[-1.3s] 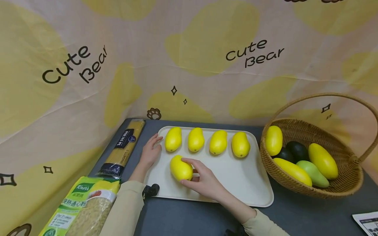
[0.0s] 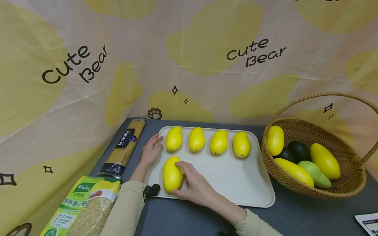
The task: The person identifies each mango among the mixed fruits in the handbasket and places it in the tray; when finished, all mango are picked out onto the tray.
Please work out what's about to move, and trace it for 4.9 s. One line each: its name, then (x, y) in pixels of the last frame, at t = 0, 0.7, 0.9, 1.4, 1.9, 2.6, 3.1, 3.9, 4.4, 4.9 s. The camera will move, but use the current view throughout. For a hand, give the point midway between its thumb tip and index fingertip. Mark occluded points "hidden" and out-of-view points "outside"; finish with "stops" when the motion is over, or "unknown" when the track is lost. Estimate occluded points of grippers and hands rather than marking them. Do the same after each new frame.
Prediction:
yellow mango: (275, 140) (275, 140) (275, 140) (275, 140) (275, 140) (275, 140) (275, 140) (288, 136) (274, 145) (235, 165)
right hand: (171, 179) (175, 177) (182, 177) (212, 173) (265, 145) (276, 137) (273, 137) (290, 132) (275, 141) (233, 160)

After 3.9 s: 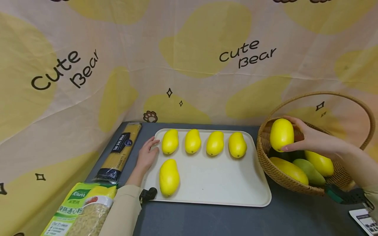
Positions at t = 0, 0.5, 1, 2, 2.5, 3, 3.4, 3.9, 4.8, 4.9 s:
yellow mango: (282, 135) (268, 144) (229, 165) (197, 180) (193, 179) stops
right hand: (283, 131) (268, 140) (228, 161) (192, 178) (187, 179) (186, 179) (186, 179) (187, 179) (215, 178) (222, 178)

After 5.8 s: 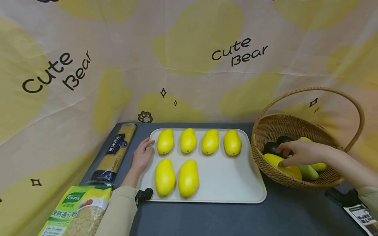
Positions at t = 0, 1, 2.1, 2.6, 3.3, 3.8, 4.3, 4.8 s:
yellow mango: (282, 167) (280, 163) (239, 162) (226, 174) (219, 179) (216, 181) stops
right hand: (275, 159) (275, 158) (240, 156) (226, 165) (218, 167) (216, 166) stops

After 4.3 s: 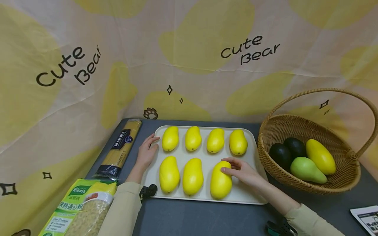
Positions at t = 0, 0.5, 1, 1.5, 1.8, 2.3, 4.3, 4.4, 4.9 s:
yellow mango: (321, 157) (321, 157) (321, 157) (321, 157) (321, 157) (321, 157) (318, 147) (316, 143) (296, 134)
right hand: (220, 164) (219, 164) (221, 164) (227, 162) (234, 163) (276, 141) (309, 138) (307, 134) (296, 125)

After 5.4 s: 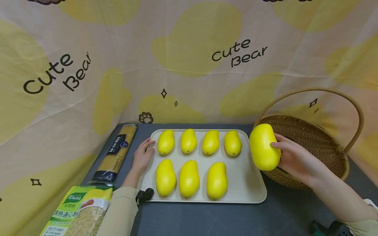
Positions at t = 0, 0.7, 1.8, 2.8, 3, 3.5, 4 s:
yellow mango: (265, 147) (243, 175) (240, 180) (242, 182) stops
right hand: (267, 139) (245, 166) (242, 172) (245, 175) (245, 176) (246, 176) (248, 178)

